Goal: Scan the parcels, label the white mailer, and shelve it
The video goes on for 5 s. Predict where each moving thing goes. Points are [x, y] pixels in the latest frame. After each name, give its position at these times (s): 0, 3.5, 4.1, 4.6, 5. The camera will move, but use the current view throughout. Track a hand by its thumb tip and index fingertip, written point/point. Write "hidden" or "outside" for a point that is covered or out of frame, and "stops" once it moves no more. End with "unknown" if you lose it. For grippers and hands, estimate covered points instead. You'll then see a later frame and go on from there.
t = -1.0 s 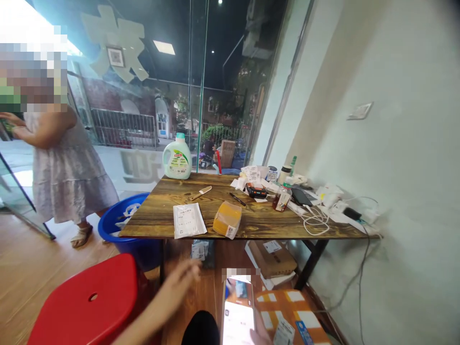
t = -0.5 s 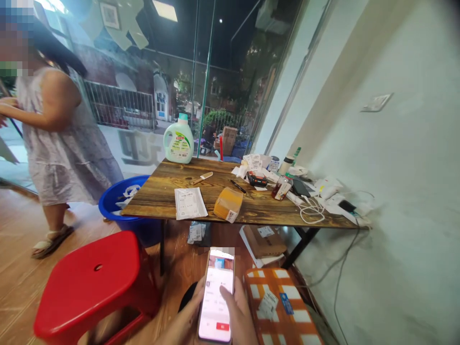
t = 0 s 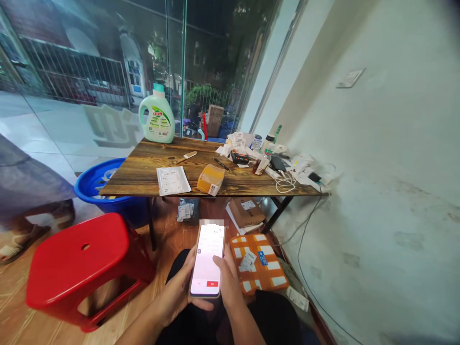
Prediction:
smartphone: [208, 261] [223, 169] [219, 160] stops
small yellow-taped box: [211, 179] [209, 171] [209, 166] stops
left hand: [197, 256]/[200, 242] [207, 180]/[208, 176] stops
right hand: [212, 254]/[212, 242] [237, 172]/[220, 182] [232, 158]/[217, 175] [232, 156]/[221, 174] [234, 158]/[221, 177]

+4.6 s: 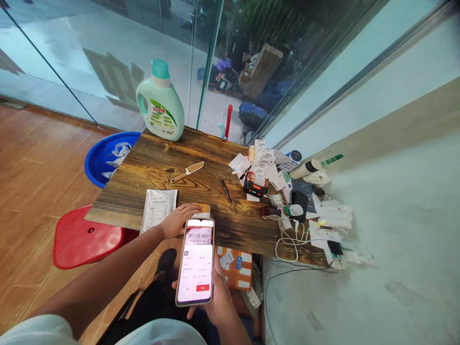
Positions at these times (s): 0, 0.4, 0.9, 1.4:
smartphone: [196, 263] [196, 264] [228, 236] [227, 224]
small yellow-taped box: [201, 212] [201, 212] [199, 224] [199, 220]
left hand: [195, 229]/[201, 213] [194, 228]/[202, 213] [194, 232]/[192, 221] [197, 223]/[193, 213]
right hand: [212, 266]/[206, 241] [213, 268]/[206, 243] [233, 234]/[233, 231] [202, 218]/[209, 204]

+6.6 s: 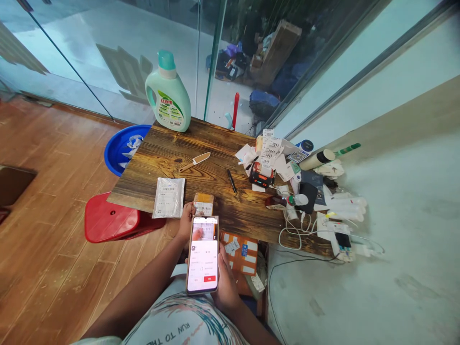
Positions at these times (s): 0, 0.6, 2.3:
right hand: [220, 252]/[210, 237] [217, 258]/[210, 242] [217, 261]/[212, 243]

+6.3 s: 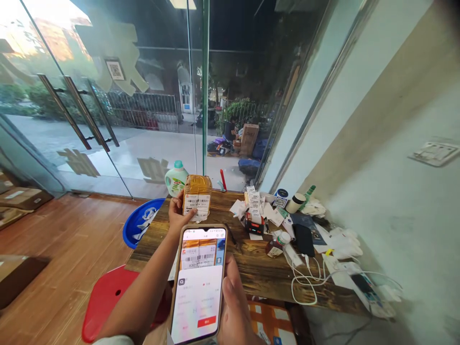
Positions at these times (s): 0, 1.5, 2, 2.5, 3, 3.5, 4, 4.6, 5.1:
smartphone: [199, 285] [196, 277] [213, 276] [224, 275] [230, 284] [235, 286] [230, 284] stops
small yellow-taped box: [197, 197] hidden [202, 218] [204, 254] stops
right hand: [229, 277]/[211, 250] [218, 263]/[209, 249] unknown

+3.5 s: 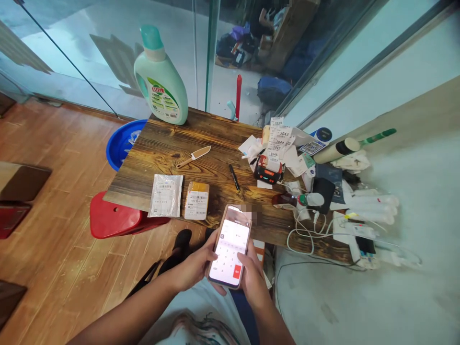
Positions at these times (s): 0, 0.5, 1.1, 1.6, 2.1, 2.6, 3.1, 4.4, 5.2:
smartphone: [231, 247] [226, 245] [223, 246] [223, 242] stops
left hand: [218, 260]/[226, 223] [213, 266]/[221, 223] [211, 270]/[219, 222] [208, 264]/[221, 223] [213, 253]/[220, 224] [208, 258]/[219, 221] [207, 257]/[218, 221] [207, 258]/[217, 221] [205, 260]/[217, 221]
right hand: [235, 252]/[234, 231] [229, 255]/[229, 230] [226, 253]/[226, 230] [223, 251]/[225, 228] [219, 245]/[224, 227] [218, 249]/[225, 225] [220, 252]/[222, 227] [219, 254]/[222, 229] [221, 255]/[223, 227]

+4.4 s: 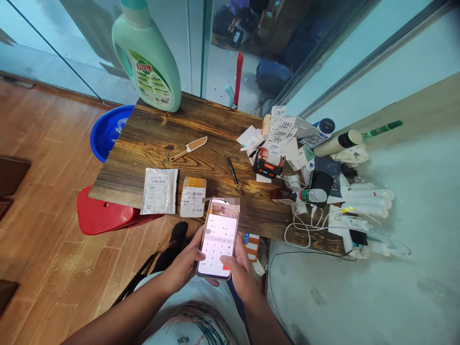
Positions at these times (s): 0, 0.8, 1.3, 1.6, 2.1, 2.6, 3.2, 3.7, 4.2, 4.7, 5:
left hand: [205, 260]/[216, 219] [204, 262]/[216, 219] [204, 264]/[215, 218] [205, 265]/[213, 219] [204, 264]/[216, 220] [204, 266]/[217, 222] [203, 264]/[219, 223] [202, 264]/[217, 221] [202, 266]/[217, 222] [203, 270]/[220, 222] [203, 270]/[218, 222]

